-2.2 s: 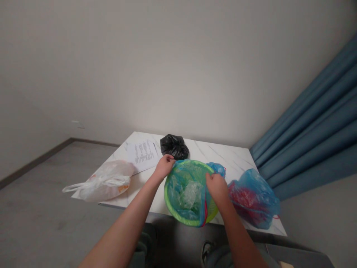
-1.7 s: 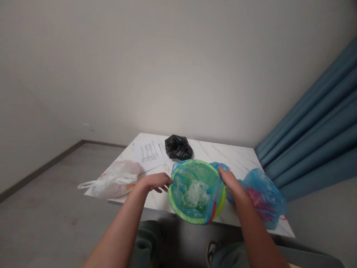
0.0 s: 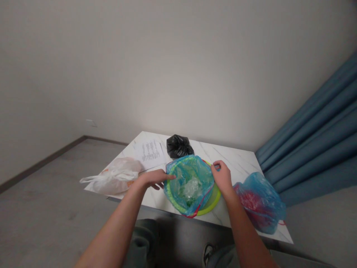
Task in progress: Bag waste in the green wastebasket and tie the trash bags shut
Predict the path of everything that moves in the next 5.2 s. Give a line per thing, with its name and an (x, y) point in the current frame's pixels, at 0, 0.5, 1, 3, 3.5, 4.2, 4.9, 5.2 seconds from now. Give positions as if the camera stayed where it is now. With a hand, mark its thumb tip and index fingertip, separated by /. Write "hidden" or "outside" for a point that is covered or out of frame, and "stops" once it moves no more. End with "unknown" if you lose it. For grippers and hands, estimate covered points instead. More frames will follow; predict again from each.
blue trash bag with red drawstring: (191, 186) (190, 184) (192, 182) (195, 183) (194, 183) (193, 184) (196, 190) (196, 198)
left hand: (177, 178)/(171, 182) (172, 170)/(168, 174) (172, 167)/(175, 157) (167, 172)/(166, 160) (157, 171)/(151, 169) (165, 165)/(162, 162) (186, 174)/(190, 183) (194, 174)/(192, 191)
right hand: (212, 164)/(212, 164) (208, 164)/(208, 167) (207, 168)/(206, 173) (238, 161)/(239, 160) (226, 160)/(234, 157) (229, 160)/(230, 164) (206, 165)/(202, 164) (193, 175)/(186, 179)

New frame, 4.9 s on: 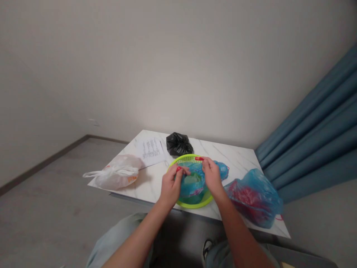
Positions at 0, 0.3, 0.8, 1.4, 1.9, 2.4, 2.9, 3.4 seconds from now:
blue trash bag with red drawstring: (192, 183) (192, 191) (190, 192) (191, 190) (190, 187) (188, 181) (188, 180) (183, 184)
left hand: (182, 168)/(186, 177) (190, 169)/(188, 185) (191, 170)/(188, 172) (191, 173)/(191, 172) (185, 174)/(189, 173) (169, 160)/(172, 160) (164, 158)/(164, 154) (180, 161)/(185, 161)
right hand: (203, 160)/(199, 159) (189, 169)/(183, 173) (190, 169)/(184, 173) (191, 164)/(191, 163) (198, 175)/(191, 177) (211, 163)/(209, 168) (225, 160)/(222, 163) (199, 168)/(197, 168)

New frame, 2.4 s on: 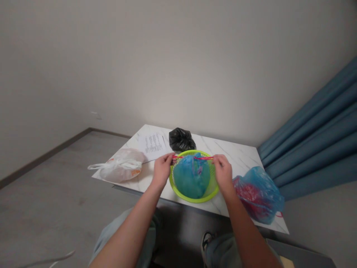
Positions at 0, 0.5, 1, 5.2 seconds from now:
blue trash bag with red drawstring: (192, 176) (193, 175) (192, 179) (255, 162)
left hand: (173, 156)/(176, 155) (169, 152)/(168, 149) (187, 156)/(192, 156) (155, 202)/(144, 198)
right hand: (216, 160)/(213, 164) (231, 157)/(228, 160) (206, 163)/(204, 164) unknown

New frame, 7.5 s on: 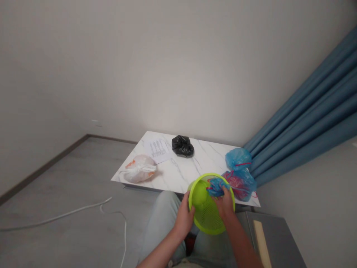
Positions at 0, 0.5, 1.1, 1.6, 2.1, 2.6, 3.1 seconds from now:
green plastic wastebasket: (210, 203) (215, 208) (203, 204) (213, 216) (206, 209) (211, 216) (208, 214)
small crumpled blue plastic bag: (217, 187) (199, 200) (217, 202) (211, 190) (193, 210) (192, 205) (191, 200)
left hand: (194, 207)/(193, 191) (194, 211)/(195, 193) (186, 206)/(188, 190) (192, 219)/(195, 197) (185, 213)/(187, 194) (188, 219)/(191, 199) (184, 214)/(186, 197)
right hand: (222, 185)/(222, 183) (195, 206)/(195, 196) (214, 216)/(213, 212) (209, 189)/(216, 184) (195, 221)/(190, 215) unknown

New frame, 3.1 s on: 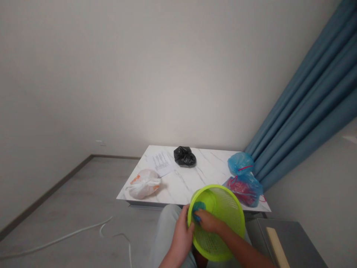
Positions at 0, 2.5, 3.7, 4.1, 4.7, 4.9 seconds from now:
green plastic wastebasket: (216, 221) (199, 182) stops
small crumpled blue plastic bag: (198, 210) (220, 167) stops
black trash bag: (185, 156) (203, 148) (227, 210) (219, 204) (200, 193) (206, 190)
left hand: (192, 225)/(192, 206) (192, 156)/(193, 152) (208, 218)/(207, 205) (185, 192)/(190, 193) (189, 179)/(189, 180) (178, 188)/(181, 180)

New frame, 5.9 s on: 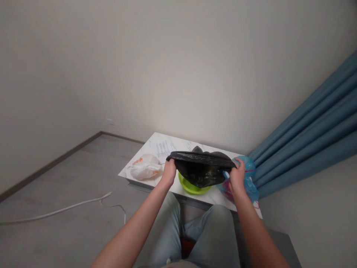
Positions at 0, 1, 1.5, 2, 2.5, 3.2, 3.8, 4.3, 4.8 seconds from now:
black trash bag: (201, 167) (192, 179) (196, 180) (197, 173) (195, 173) (195, 174) (196, 178) stops
left hand: (175, 158)/(178, 158) (175, 166)/(176, 166) (181, 168)/(185, 165) (186, 154)/(185, 155) (183, 162)/(181, 163) (178, 175)/(176, 174) (181, 183)/(180, 181) (177, 174)/(175, 172) (184, 180)/(178, 169)
right hand: (231, 167)/(234, 158) (196, 164)/(198, 162) (212, 174)/(210, 175) (208, 161)/(210, 165) (211, 163)/(208, 169) (210, 191)/(209, 190) unknown

